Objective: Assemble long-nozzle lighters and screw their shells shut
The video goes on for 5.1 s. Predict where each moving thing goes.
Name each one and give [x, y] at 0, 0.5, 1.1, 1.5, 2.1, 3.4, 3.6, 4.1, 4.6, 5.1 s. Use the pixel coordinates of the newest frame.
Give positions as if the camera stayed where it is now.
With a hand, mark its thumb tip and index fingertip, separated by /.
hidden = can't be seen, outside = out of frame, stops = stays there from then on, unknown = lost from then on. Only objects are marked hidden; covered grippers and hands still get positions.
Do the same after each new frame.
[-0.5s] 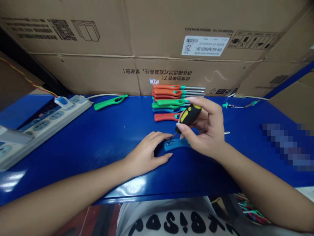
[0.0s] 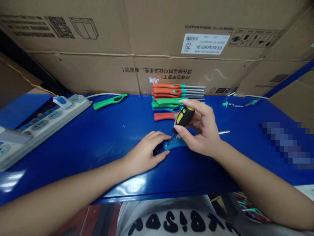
black and yellow screwdriver: [183, 119] [178, 120] [180, 127] [179, 118] [181, 118] [175, 122] [172, 121] [171, 122] [176, 123] [172, 124]
blue long-nozzle lighter: [183, 142] [182, 141] [181, 144] [182, 141] [185, 143] [183, 143] [183, 143] [183, 142] [183, 143] [172, 146]
left hand: [170, 151]/[173, 141] [169, 150]/[169, 144] [169, 151]/[170, 145] [170, 151]/[170, 146] [170, 151]/[170, 146] [170, 152]/[170, 145] [170, 152]/[170, 146] [170, 152]/[171, 146] [171, 152]/[171, 146] [171, 152]/[172, 143]
right hand: [175, 132]/[182, 103] [171, 134]/[174, 103] [172, 136]/[171, 110] [173, 126]/[174, 103] [181, 118]/[174, 94] [163, 131]/[159, 115] [171, 115]/[155, 100] [167, 124]/[155, 111] [167, 130]/[160, 119] [165, 132]/[150, 121]

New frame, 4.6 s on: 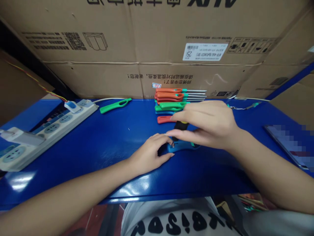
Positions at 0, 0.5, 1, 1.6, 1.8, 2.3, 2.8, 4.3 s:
black and yellow screwdriver: [180, 126] [176, 126] [173, 126] [176, 134] [174, 132] [175, 128] [177, 129] [249, 95]
blue long-nozzle lighter: [186, 145] [176, 148] [179, 146] [172, 149] [176, 148] [179, 147] [175, 149] [184, 143]
left hand: [174, 154]/[175, 148] [174, 154]/[175, 145] [174, 154]/[174, 147] [173, 152]/[174, 145] [172, 153]/[176, 143] [172, 153]/[176, 144] [172, 153]/[175, 142] [163, 150]/[169, 140]
right hand: [172, 132]/[165, 122] [170, 134]/[156, 124] [173, 124]/[154, 113] [169, 138]/[170, 127] [176, 128]/[155, 117] [174, 127]/[159, 118] [168, 135]/[162, 121] [245, 95]/[244, 94]

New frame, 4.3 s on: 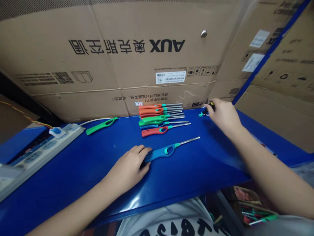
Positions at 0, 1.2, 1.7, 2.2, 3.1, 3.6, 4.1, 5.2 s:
black and yellow screwdriver: [210, 105] [199, 123] [201, 123] [204, 122] [198, 123] stops
blue long-nozzle lighter: [166, 151] [159, 126] stops
green lighter shell half: [102, 125] [102, 125] [102, 125] [101, 123] [157, 147] [157, 145] [157, 146] [160, 143]
green lighter shell half: [102, 127] [102, 127] [102, 127] [101, 125] [158, 151] [162, 160] [162, 161] [161, 155]
left hand: [147, 161]/[153, 151] [148, 131]/[149, 126] [135, 123]/[136, 118] [105, 128]/[103, 123] [154, 155]/[158, 141] [153, 152]/[155, 137] [159, 157]/[158, 148] [152, 153]/[154, 153]
right hand: [206, 105]/[207, 104] [196, 125]/[197, 119] [195, 123]/[198, 119] [196, 121]/[198, 116] [166, 148]/[171, 148] [167, 152]/[177, 156] [170, 153]/[170, 148] [213, 117]/[211, 113]

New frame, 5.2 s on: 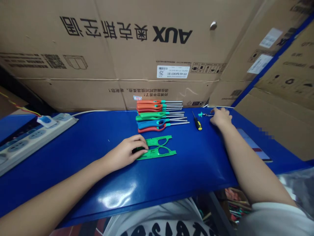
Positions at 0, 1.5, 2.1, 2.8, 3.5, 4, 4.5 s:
green lighter shell half: [156, 141] [150, 142] [152, 140] [149, 142] stops
green lighter shell half: [156, 153] [150, 154] [151, 153] [150, 153] stops
metal nozzle with wires: [211, 115] [167, 149] [168, 148] [165, 146] [167, 151] stops
left hand: [147, 150]/[149, 151] [146, 160]/[146, 153] [149, 158]/[147, 146] [147, 148]/[148, 147] [147, 151]/[150, 149] [146, 151]/[149, 152] [144, 152]/[149, 152]
right hand: [213, 118]/[211, 113] [166, 143]/[165, 140] [172, 152]/[174, 152] [171, 150]/[171, 149] [172, 157]/[174, 154] [171, 153]/[173, 154] [173, 151]/[178, 156]

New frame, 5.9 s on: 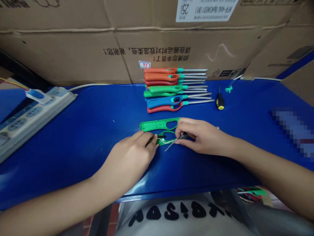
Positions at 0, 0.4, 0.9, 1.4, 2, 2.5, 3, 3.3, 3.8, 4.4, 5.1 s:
metal nozzle with wires: [184, 136] [182, 136] [180, 139] [180, 139] [182, 141] [214, 129] stops
teal plastic trigger: [229, 89] [229, 89] [229, 89] [229, 89] [229, 89] [229, 89] [238, 80] [189, 106] [171, 135] [169, 138] [168, 139]
left hand: [154, 148]/[155, 141] [151, 151]/[152, 148] [153, 144]/[159, 135] [154, 146]/[163, 137] [153, 145]/[162, 138] [156, 148]/[168, 141] [156, 146]/[168, 140] [162, 145]/[166, 137] stops
right hand: [176, 142]/[179, 140] [177, 143]/[179, 140] [178, 145]/[180, 142] [178, 142]/[183, 144] [179, 144]/[179, 140] [233, 93]/[226, 87] [231, 82]/[237, 85] [192, 111]/[196, 113] [179, 137]/[175, 139] [178, 139]/[176, 142] [181, 141]/[176, 144]

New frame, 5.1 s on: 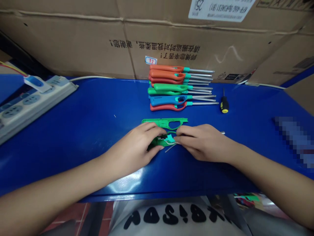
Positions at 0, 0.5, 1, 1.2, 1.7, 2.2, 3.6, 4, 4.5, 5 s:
green lighter shell half: [161, 141] [162, 141] [161, 141] [162, 141] [166, 136] [166, 138] stops
clear gas tank: hidden hidden hidden hidden hidden hidden [181, 120] [166, 133] [159, 128] [160, 129]
left hand: [162, 144]/[167, 137] [163, 145]/[166, 136] [163, 145]/[165, 137] [163, 145]/[168, 135] [160, 146]/[174, 136] [159, 143]/[164, 134] [164, 143]/[170, 130] [166, 139]/[173, 120] [164, 132]/[165, 135] [163, 131]/[166, 134]
right hand: [184, 142]/[178, 144] [183, 140]/[176, 140] [183, 141]/[176, 142] [184, 143]/[176, 142] [208, 106]/[201, 101] unknown

